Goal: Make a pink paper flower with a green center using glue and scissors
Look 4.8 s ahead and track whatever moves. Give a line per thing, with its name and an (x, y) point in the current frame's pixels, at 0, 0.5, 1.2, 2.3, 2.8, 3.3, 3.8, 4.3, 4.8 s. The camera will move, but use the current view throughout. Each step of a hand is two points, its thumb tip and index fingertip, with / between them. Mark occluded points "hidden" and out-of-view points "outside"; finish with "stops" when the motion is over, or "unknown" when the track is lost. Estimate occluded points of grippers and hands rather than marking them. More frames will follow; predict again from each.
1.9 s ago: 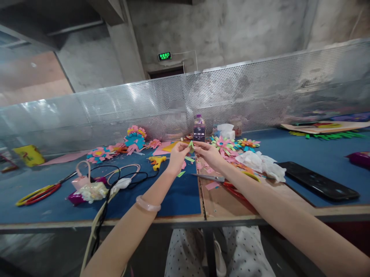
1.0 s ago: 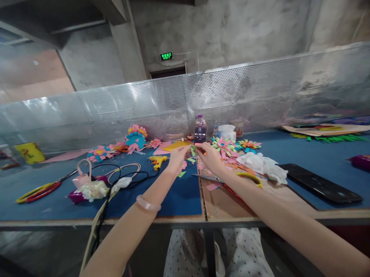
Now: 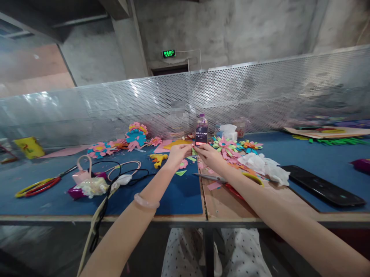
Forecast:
folded green paper piece: (193, 150) (194, 150) (195, 153) (195, 153) (196, 154) stops
left hand: (196, 146)/(197, 143) (195, 147)/(196, 147) (197, 148)/(198, 148) (195, 148)/(196, 149) (196, 149)/(198, 150) (199, 151)/(198, 152) stops
right hand: (197, 153)/(191, 149) (195, 150)/(195, 151) (194, 153)/(197, 152) (195, 152)/(197, 152) (194, 151)/(199, 153) (197, 149)/(200, 153) stops

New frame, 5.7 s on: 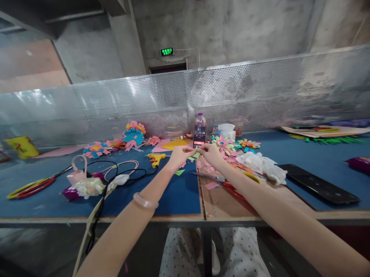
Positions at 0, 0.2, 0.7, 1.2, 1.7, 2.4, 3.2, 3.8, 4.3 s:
folded green paper piece: (197, 155) (196, 155) (196, 154) (196, 148) (192, 142) (209, 169) (187, 135) (190, 136) (194, 137)
scissors with red and yellow handles: (227, 181) (227, 181) (227, 181) (227, 181) (234, 180) (211, 146) (211, 158) (204, 160) (203, 161)
left hand: (198, 152)/(196, 150) (197, 152)/(195, 152) (195, 148)/(195, 148) (193, 149)/(190, 148) (187, 143)/(186, 143) (204, 165)/(204, 163) (184, 138)/(183, 136) (189, 139)/(187, 138) (192, 140)/(190, 139)
right hand: (196, 148)/(197, 152) (195, 150)/(196, 152) (195, 152)/(196, 152) (227, 171)/(233, 171) (236, 181)/(239, 175) (213, 160)/(217, 149) (207, 163)/(209, 165) (207, 167)/(207, 167) (207, 167)/(207, 166)

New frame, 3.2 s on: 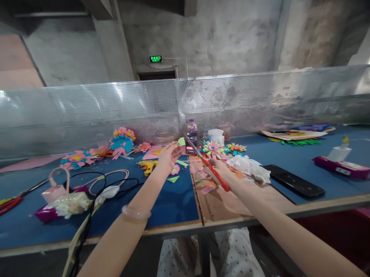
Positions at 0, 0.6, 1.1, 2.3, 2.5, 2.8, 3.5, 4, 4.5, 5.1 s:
folded green paper piece: (182, 142) (185, 143) (188, 144) (193, 145) (188, 146) (178, 155) hidden hidden (176, 172) (183, 164)
green paper triangle: (173, 179) (173, 179) (173, 179) (173, 179) (173, 179) (173, 179) (173, 179) (173, 180) (177, 174) (180, 159)
scissors with red and yellow handles: (207, 164) (203, 165) (204, 166) (209, 167) (213, 165) (224, 175) (230, 181) stops
left hand: (179, 145)/(177, 142) (184, 146)/(182, 145) (187, 147)/(185, 146) (193, 148)/(192, 147) (189, 147)/(189, 147) (177, 155)/(178, 153) (173, 179)/(174, 178) (172, 180)/(173, 179) (174, 176)/(176, 172) (180, 162)/(181, 159)
right hand: (202, 168)/(204, 171) (203, 172)/(202, 172) (203, 172)/(203, 171) (208, 172)/(210, 175) (208, 169)/(212, 174) (221, 175)/(229, 178) (193, 170)/(199, 175) (174, 178)/(177, 178) (179, 168)/(179, 170) (182, 157)/(182, 159)

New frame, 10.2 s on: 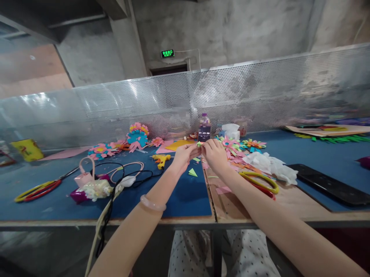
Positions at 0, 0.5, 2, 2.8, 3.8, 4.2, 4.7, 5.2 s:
left hand: (199, 146)/(199, 146) (200, 145)/(200, 145) (200, 143)/(199, 142) (201, 146)/(198, 145) (200, 147)/(200, 145) (200, 146)/(201, 143) (202, 147)/(204, 145) (204, 147)/(207, 147)

